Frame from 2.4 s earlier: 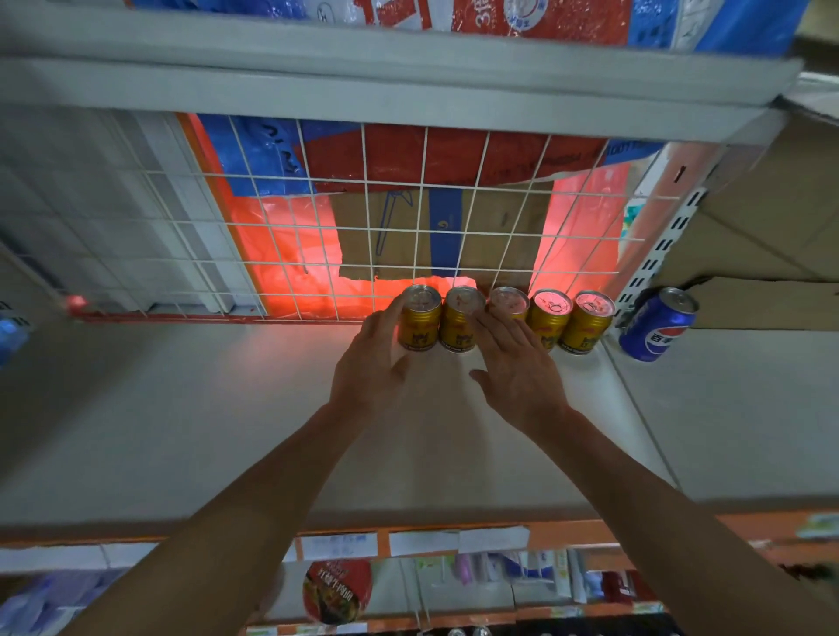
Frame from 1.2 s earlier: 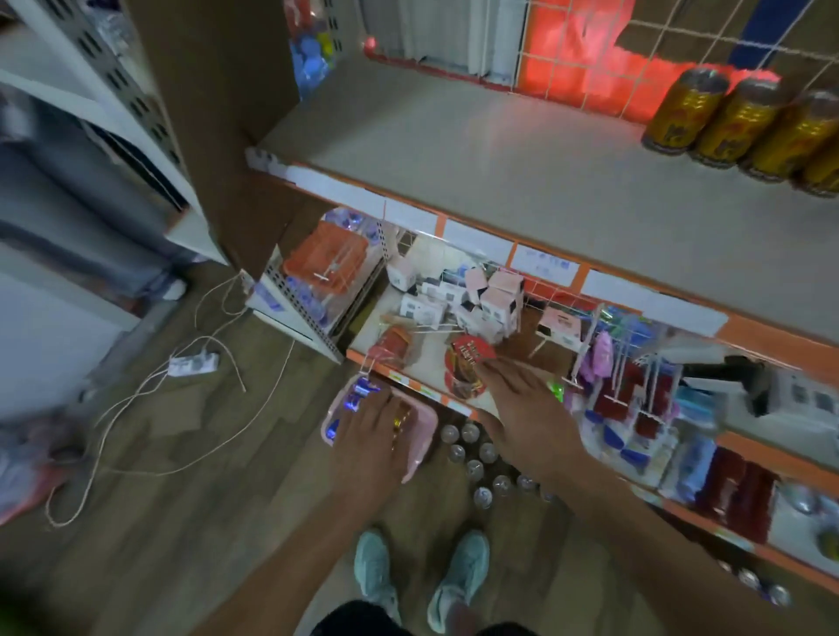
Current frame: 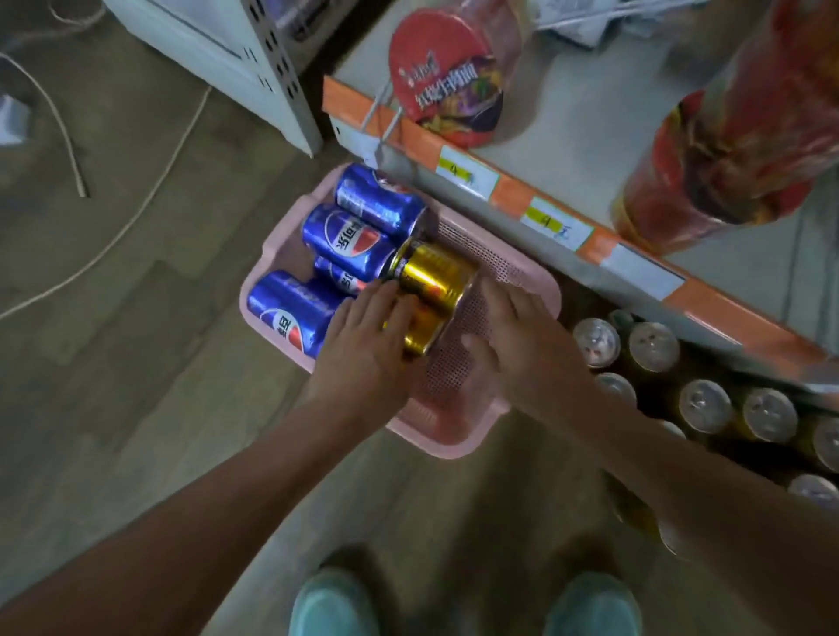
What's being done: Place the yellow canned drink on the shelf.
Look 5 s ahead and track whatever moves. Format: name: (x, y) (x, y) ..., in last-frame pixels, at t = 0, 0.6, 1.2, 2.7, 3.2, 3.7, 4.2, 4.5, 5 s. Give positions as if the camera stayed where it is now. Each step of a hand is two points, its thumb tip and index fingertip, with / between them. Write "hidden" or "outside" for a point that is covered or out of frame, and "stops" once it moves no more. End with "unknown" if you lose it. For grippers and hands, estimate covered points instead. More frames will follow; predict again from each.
yellow Red Bull can: (417, 328) (425, 328) (435, 322) (536, 449) hidden hidden hidden hidden hidden
yellow Red Bull can: (435, 274) (433, 272) (490, 318) (793, 465) hidden hidden hidden hidden hidden
left hand: (426, 356)/(408, 299) (444, 348)/(428, 296) (420, 252)/(444, 278) (674, 412)/(550, 343) unknown
right hand: (465, 335)/(488, 284) (439, 300)/(459, 256) (476, 317)/(503, 260) (751, 344)/(653, 352) unknown

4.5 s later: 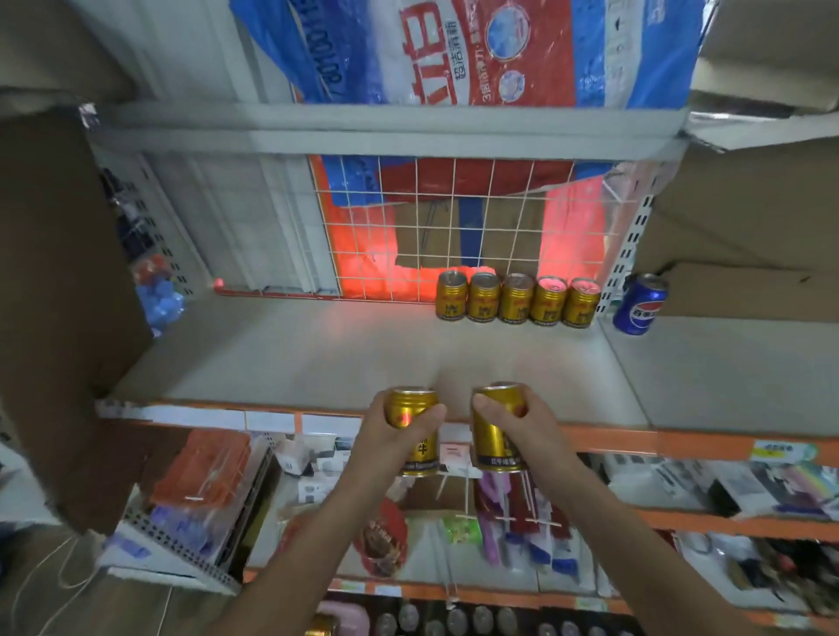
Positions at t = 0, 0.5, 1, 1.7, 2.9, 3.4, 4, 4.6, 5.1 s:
yellow Red Bull can: (413, 429) (393, 370) (393, 348) (398, 350) (392, 295) stops
yellow Red Bull can: (498, 426) (449, 373) (450, 350) (442, 351) (418, 300) stops
left hand: (446, 408)/(421, 391) (417, 368)/(395, 344) (417, 361)/(389, 332) (399, 370)/(396, 329) (393, 314)/(391, 278) (397, 309)/(392, 274) (378, 327)/(368, 287) (355, 461)/(347, 425) outside/(319, 595)
right hand: (469, 399)/(487, 389) (418, 364)/(447, 345) (426, 369)/(448, 331) (448, 369)/(443, 325) (431, 305)/(429, 278) (432, 301)/(428, 273) (428, 329)/(429, 288) (384, 443)/(387, 407) (365, 595)/(361, 542)

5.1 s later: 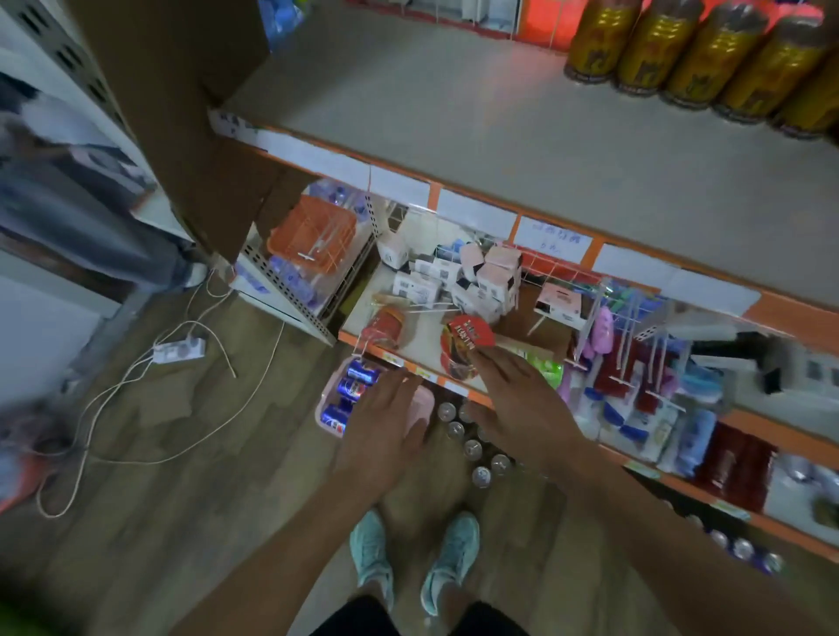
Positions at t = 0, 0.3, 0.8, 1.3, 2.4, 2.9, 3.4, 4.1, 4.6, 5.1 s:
yellow Red Bull can: (371, 433) (371, 433) (371, 433) (377, 439) (363, 454) (363, 454) (364, 451) (359, 449) (377, 435) (391, 448)
yellow Red Bull can: hidden hidden hidden hidden (369, 429) (374, 432) (384, 437) (379, 433) (400, 431) (424, 454)
left hand: (424, 423)/(418, 382) (379, 459)/(377, 428) (381, 467)/(378, 441) (383, 453)/(382, 425) (376, 462)/(365, 439) (377, 462)/(366, 438) (377, 458)/(365, 437) (373, 454)/(361, 436) (388, 444)/(380, 420) (406, 445)/(396, 427)
right hand: (469, 401)/(474, 352) (419, 448)/(425, 411) (407, 464)/(407, 441) (400, 446)/(401, 427) (383, 436)/(373, 419) (382, 440)/(365, 425) (390, 433)/(372, 429) (381, 443)/(373, 419) (396, 434)/(396, 416) (419, 437)/(423, 431)

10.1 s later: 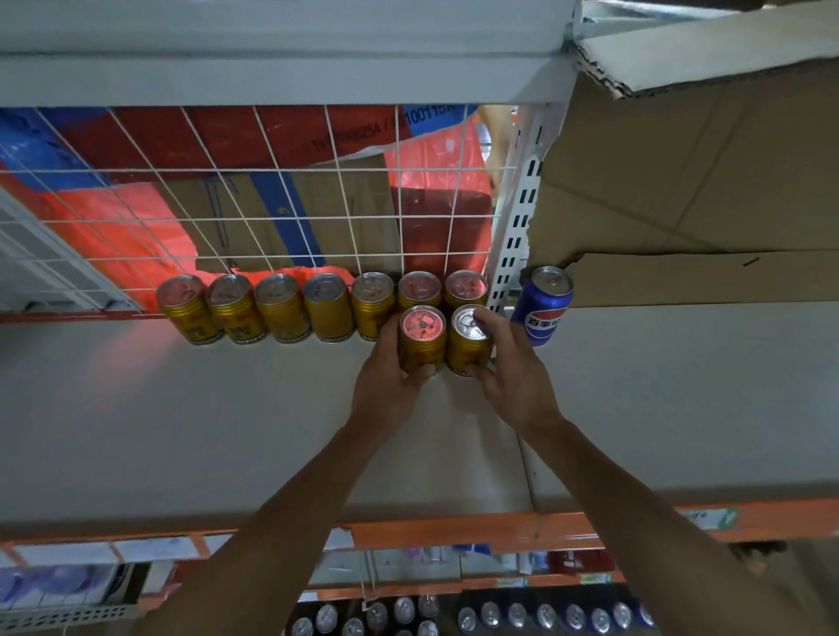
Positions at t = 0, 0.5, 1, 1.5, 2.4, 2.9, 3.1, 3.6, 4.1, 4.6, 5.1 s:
left hand: (440, 367)/(410, 311) (437, 373)/(400, 315) (373, 424)/(343, 369) outside/(74, 576) outside outside outside outside outside outside outside
right hand: (470, 367)/(479, 315) (471, 374)/(478, 317) (432, 424)/(436, 359) (195, 619)/(190, 547) outside outside outside outside/(238, 632) outside/(241, 634) outside outside

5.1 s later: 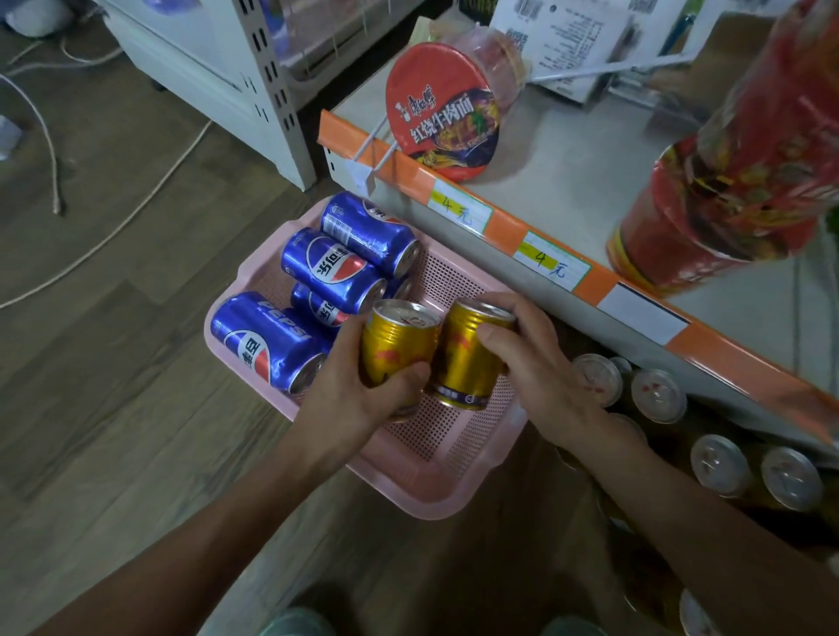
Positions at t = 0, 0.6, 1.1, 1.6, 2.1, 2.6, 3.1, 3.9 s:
yellow Red Bull can: (469, 354) (505, 377) hidden hidden hidden hidden hidden hidden
left hand: (428, 372)/(402, 319) (438, 324)/(422, 321) unknown
right hand: (478, 333)/(471, 308) (494, 312)/(473, 335) unknown

